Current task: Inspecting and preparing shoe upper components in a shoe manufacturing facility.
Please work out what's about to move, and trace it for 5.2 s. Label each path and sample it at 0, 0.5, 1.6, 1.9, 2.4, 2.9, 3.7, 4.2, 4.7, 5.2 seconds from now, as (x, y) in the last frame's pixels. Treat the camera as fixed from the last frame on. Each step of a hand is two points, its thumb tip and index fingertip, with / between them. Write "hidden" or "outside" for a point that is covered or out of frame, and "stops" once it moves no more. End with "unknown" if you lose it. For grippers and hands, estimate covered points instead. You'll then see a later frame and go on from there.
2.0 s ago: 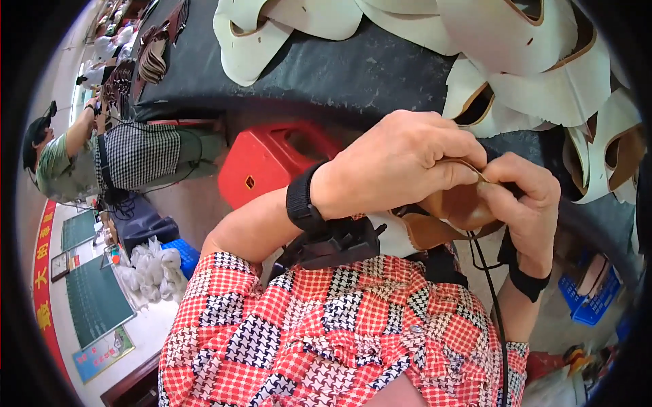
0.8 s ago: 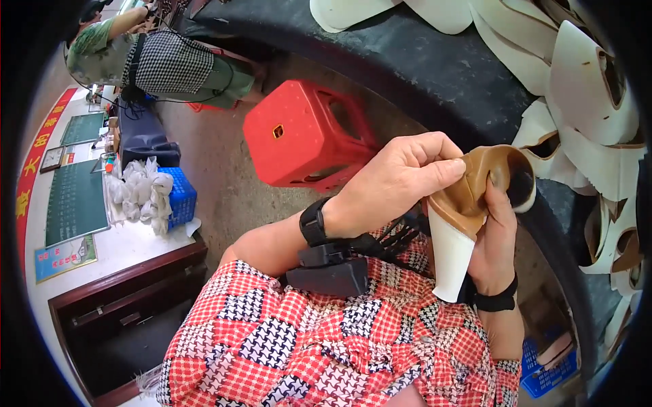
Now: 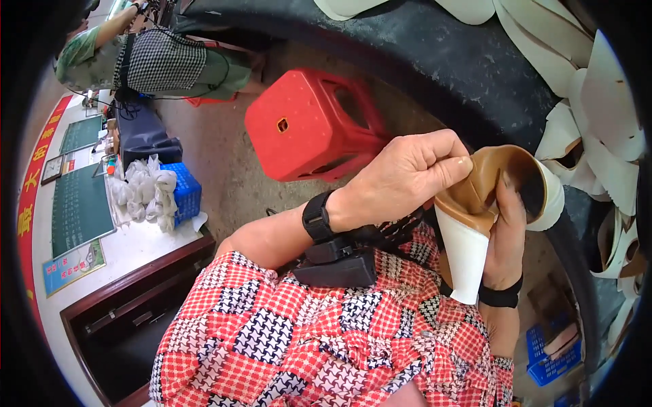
white shoe upper with tan lining: (487, 209) (494, 219) (493, 213) (484, 197) (458, 96) outside stops
white shoe upper with tan lining: (614, 102) (614, 102) (614, 102) (614, 102) (614, 102) (614, 102) (595, 96) (567, 112) (578, 132) (515, 176)
left hand: (465, 168)/(466, 170) (472, 180)/(465, 187) (462, 170)/(457, 182) (455, 158)/(451, 162) (420, 40)/(431, 22) unknown
right hand: (505, 176)/(483, 157) (486, 219)/(482, 172) (475, 209)/(454, 196) (467, 184)/(450, 169) (403, 139)/(419, 99) (432, 85)/(434, 57) (557, 104)/(565, 96) (484, 164)/(489, 155) unknown

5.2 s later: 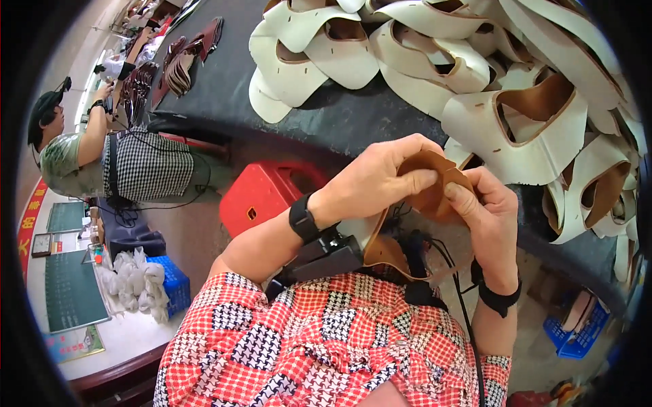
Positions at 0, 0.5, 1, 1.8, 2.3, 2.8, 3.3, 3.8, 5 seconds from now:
white shoe upper with tan lining: (423, 209) (426, 215) (415, 209) (419, 226) (417, 230) (434, 218) (454, 237) (440, 239) (434, 240)
left hand: (428, 179)/(444, 167) (430, 175)/(434, 164) (416, 165)/(423, 158) (425, 172)/(428, 166) (424, 188)/(433, 175) (421, 184)/(421, 181) (428, 198)/(427, 199) (427, 197)/(429, 199) (429, 206)/(426, 208)
right hand: (450, 186)/(451, 186) (455, 175)/(449, 178) (436, 170)/(433, 166) (439, 187)/(435, 179) (446, 205)/(447, 197) (466, 231)/(473, 225) (457, 226)/(453, 194) (461, 222)/(438, 195) (466, 248)/(444, 201)

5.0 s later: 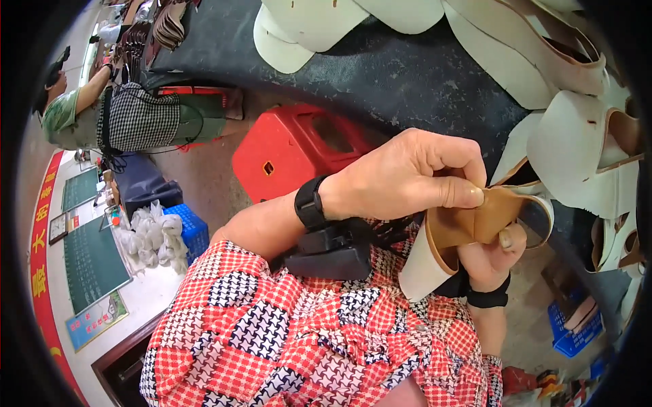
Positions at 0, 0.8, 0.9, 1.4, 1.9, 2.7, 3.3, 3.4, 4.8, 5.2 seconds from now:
white shoe upper with tan lining: (471, 232) (471, 227) (471, 227) outside outside stops
white shoe upper with tan lining: hidden hidden hidden hidden hidden hidden hidden hidden (497, 197) (478, 234)
left hand: (476, 200)/(471, 200) (405, 215)/(411, 206) (399, 208)/(404, 200) unknown
right hand: (502, 247)/(488, 185) (434, 209)/(442, 187) (432, 202)/(447, 184) (339, 212)/(325, 191) (367, 168)/(367, 150) (484, 271)/(489, 254) unknown

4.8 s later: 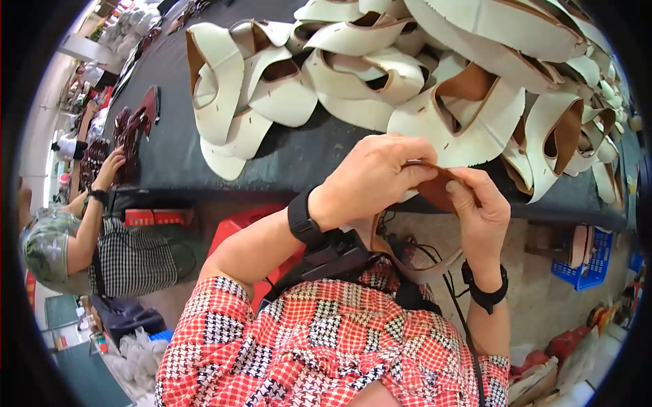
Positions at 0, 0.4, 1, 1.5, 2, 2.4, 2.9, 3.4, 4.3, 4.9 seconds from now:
white shoe upper with tan lining: (418, 209) (423, 241) (424, 250) (419, 247) (425, 249) (431, 253) (421, 261) (418, 259) (245, 60) (246, 56)
white shoe upper with tan lining: (382, 73) (382, 73) (382, 73) (382, 73) (382, 73) (382, 73) (382, 73) (382, 73) (382, 73) (401, 69)
left hand: (426, 171)/(432, 160) (421, 208)/(423, 199) (416, 215)/(419, 205) (412, 209)/(414, 199) (414, 213)/(418, 205) (423, 219)/(427, 209) (423, 223)/(418, 221) (416, 224)/(413, 228) (186, 20)/(164, 8) (380, 77)/(379, 63)
right hand: (451, 183)/(455, 173) (444, 202)/(439, 192) (435, 215)/(435, 207) (429, 205)/(430, 197) (437, 211)/(439, 197) (441, 215)/(449, 208) (431, 235)/(430, 212) (425, 232)/(417, 209) (369, 196)/(382, 187) (423, 164)/(437, 144)

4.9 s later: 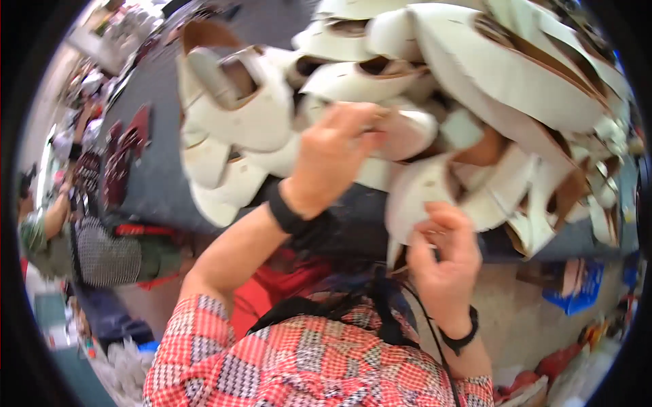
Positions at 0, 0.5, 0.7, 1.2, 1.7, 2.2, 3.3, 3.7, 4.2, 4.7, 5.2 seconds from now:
white shoe upper with tan lining: (395, 132) (460, 223) (485, 270) (447, 306) (403, 301) (403, 302) (412, 318) stops
right hand: (410, 238)/(426, 220) (474, 301)/(533, 247) (447, 303)/(527, 233) (454, 294)/(479, 258) (448, 255)/(452, 246) (436, 262)/(436, 255) (434, 274)/(436, 270) (431, 275)/(433, 271) (427, 278)/(430, 272) (431, 284)/(443, 276) (432, 288)/(437, 270)

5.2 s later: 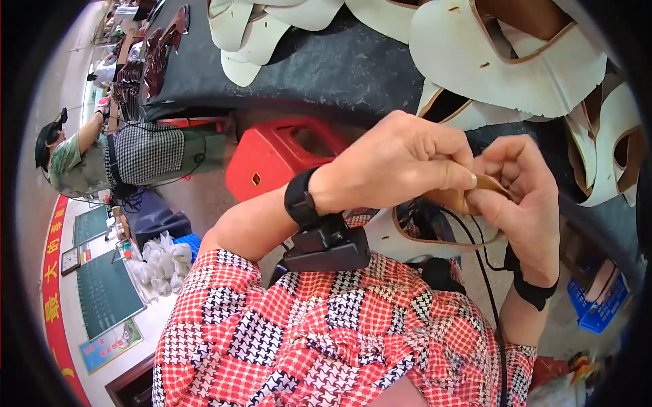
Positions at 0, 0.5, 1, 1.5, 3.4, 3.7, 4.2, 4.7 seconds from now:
white shoe upper with tan lining: (438, 214) (445, 232) (448, 237) (347, 181) (227, 9) stops
white shoe upper with tan lining: (507, 53) (507, 53) (507, 53) (507, 53) (504, 84) (418, 150) (480, 134) (442, 144)
left hand: (465, 177)/(459, 175) (482, 195)/(473, 193) (472, 210)/(467, 200) (393, 199)/(407, 176) (445, 150)/(459, 119) (384, 201)/(398, 122) (452, 269)/(468, 190) (457, 151)/(377, 53)
right hand: (479, 183)/(491, 160) (488, 216)/(489, 175) (479, 218)/(488, 184) (426, 181)/(430, 178) unknown

